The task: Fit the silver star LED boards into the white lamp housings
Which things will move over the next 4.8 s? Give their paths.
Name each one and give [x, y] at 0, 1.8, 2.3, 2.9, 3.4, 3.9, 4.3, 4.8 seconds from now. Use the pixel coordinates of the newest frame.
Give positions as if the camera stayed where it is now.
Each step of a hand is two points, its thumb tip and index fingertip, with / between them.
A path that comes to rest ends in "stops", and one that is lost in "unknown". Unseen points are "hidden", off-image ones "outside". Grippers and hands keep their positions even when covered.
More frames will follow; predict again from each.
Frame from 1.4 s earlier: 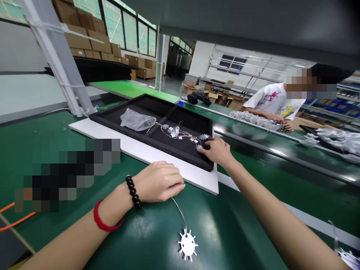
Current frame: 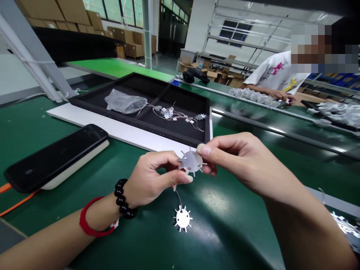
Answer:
silver star-shaped board: [192, 161] hidden hidden [193, 166] [185, 155] [181, 154] [180, 157] [183, 163]
thin wire with white square LED: hidden hidden hidden hidden hidden [193, 123] [185, 130] [187, 135]
thin wire with white square LED: hidden hidden hidden hidden hidden hidden [186, 181] [180, 230]

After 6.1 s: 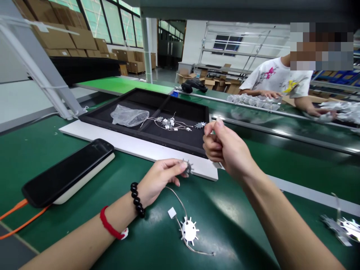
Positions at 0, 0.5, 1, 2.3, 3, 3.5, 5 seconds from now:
silver star-shaped board: [187, 167] [177, 152] [185, 157] [177, 162] [184, 164] [185, 159] [185, 160]
thin wire with white square LED: [215, 135] [185, 157] [187, 156] [173, 161] [170, 154] [167, 150] [184, 158]
left hand: [191, 165]/[189, 168] [178, 155]/[178, 150] [189, 163]/[187, 154] [174, 152]/[173, 157] [162, 141]/[161, 145] [151, 135]/[148, 140] [187, 170]/[181, 162]
right hand: [207, 119]/[207, 136] [186, 160]/[196, 171] [190, 160]/[199, 172] [169, 173]/[171, 158] [172, 176]/[177, 162] [177, 171]/[178, 158] [187, 154]/[187, 161]

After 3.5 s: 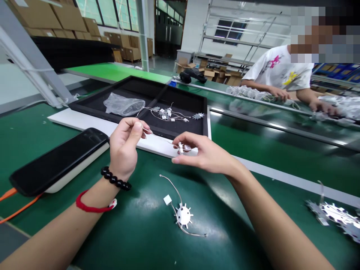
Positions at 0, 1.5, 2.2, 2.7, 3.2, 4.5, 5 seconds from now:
silver star-shaped board: [181, 149] [181, 149] [175, 150] [173, 149] [174, 151] [193, 184] [188, 183]
thin wire with white square LED: [162, 139] [180, 147] [176, 147] [176, 147] [176, 148] [191, 181] [183, 175]
left hand: [145, 123]/[143, 128] [183, 159]/[176, 151] [184, 159]/[177, 141] [184, 159]/[177, 141] [184, 161]/[179, 141] [176, 148]/[175, 152] [172, 171]/[168, 175]
right hand: [172, 160]/[173, 148] [183, 143]/[183, 150] [180, 144]/[182, 150] [180, 147]/[180, 152] [177, 147]/[179, 147] [191, 182]/[180, 179] [180, 171]/[178, 174]

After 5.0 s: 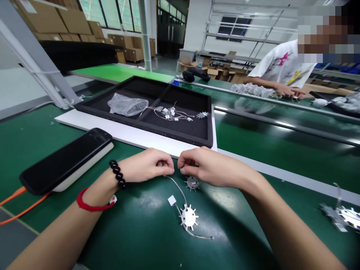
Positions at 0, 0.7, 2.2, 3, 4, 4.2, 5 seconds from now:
silver star-shaped board: hidden [201, 116] [211, 160] [210, 139] [204, 142] [202, 144] [195, 152]
thin wire with white square LED: [186, 228] [185, 224] [174, 151] [188, 146] [192, 155] [190, 156] [180, 156]
left hand: [177, 171]/[172, 175] [175, 206]/[176, 203] [187, 156]/[178, 152] [186, 150]/[186, 150] [189, 158]/[182, 167] [188, 156]/[177, 166] [185, 154]/[177, 160]
right hand: [184, 171]/[183, 174] [188, 161]/[188, 164] [209, 167]/[205, 166] [212, 148]/[202, 117] [218, 148]/[193, 128] [218, 148]/[190, 131] [202, 156]/[184, 136]

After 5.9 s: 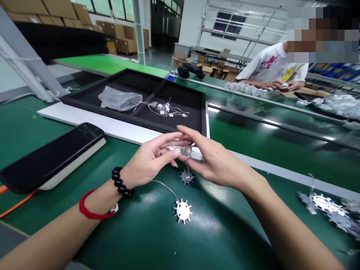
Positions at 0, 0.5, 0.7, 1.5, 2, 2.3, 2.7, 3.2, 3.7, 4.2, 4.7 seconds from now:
silver star-shaped board: [186, 151] [190, 148] [191, 147] [181, 157] [179, 147] [185, 145] [184, 146] [167, 167] [162, 172] stops
silver star-shaped board: [206, 159] [206, 159] [206, 159] [206, 159] [206, 159] [206, 159] [206, 159] [206, 159] [205, 154] [156, 136] [156, 136]
thin wire with white square LED: [176, 151] [177, 149] [174, 146] [174, 177] [170, 170] [170, 169] [169, 169] [150, 174] [153, 171] stops
left hand: [182, 152]/[184, 135] [178, 149]/[182, 139] [178, 149]/[180, 131] [183, 148]/[186, 145] [182, 144]/[181, 151] [187, 157]/[187, 149] [188, 159]/[181, 157] [170, 169]/[163, 172] [174, 159]/[169, 157] [178, 143]/[172, 133] [178, 149]/[170, 138]
right hand: [184, 157]/[176, 128] [188, 162]/[183, 120] [189, 160]/[182, 122] [177, 173]/[168, 134] [176, 152]/[175, 146] [182, 149]/[184, 147] [183, 144]/[185, 149] [202, 139]/[200, 144] [205, 163]/[201, 153] [177, 135]/[173, 121] [187, 105]/[190, 109]

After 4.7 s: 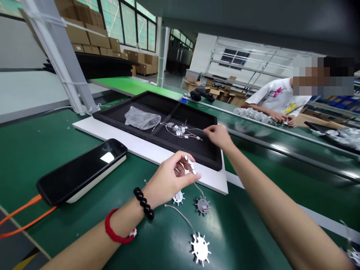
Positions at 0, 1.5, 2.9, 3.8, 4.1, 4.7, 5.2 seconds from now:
silver star-shaped board: [190, 166] [214, 190] [208, 179] [208, 176] [208, 174] [215, 177] [215, 178]
thin wire with white square LED: [197, 130] [232, 163] [211, 167] [210, 175] [204, 177] [203, 173] [201, 175]
left hand: [203, 178]/[193, 163] [210, 189]/[201, 198] [210, 182]/[204, 170] [204, 178]/[200, 165] [203, 177]/[199, 163] [205, 179]/[201, 161] [203, 180]/[201, 160]
right hand: [203, 129]/[206, 132] [232, 154]/[228, 159] [206, 175]/[203, 170] [215, 174]/[211, 171] [206, 180]/[206, 169] [208, 177]/[205, 162] [202, 178]/[202, 183]

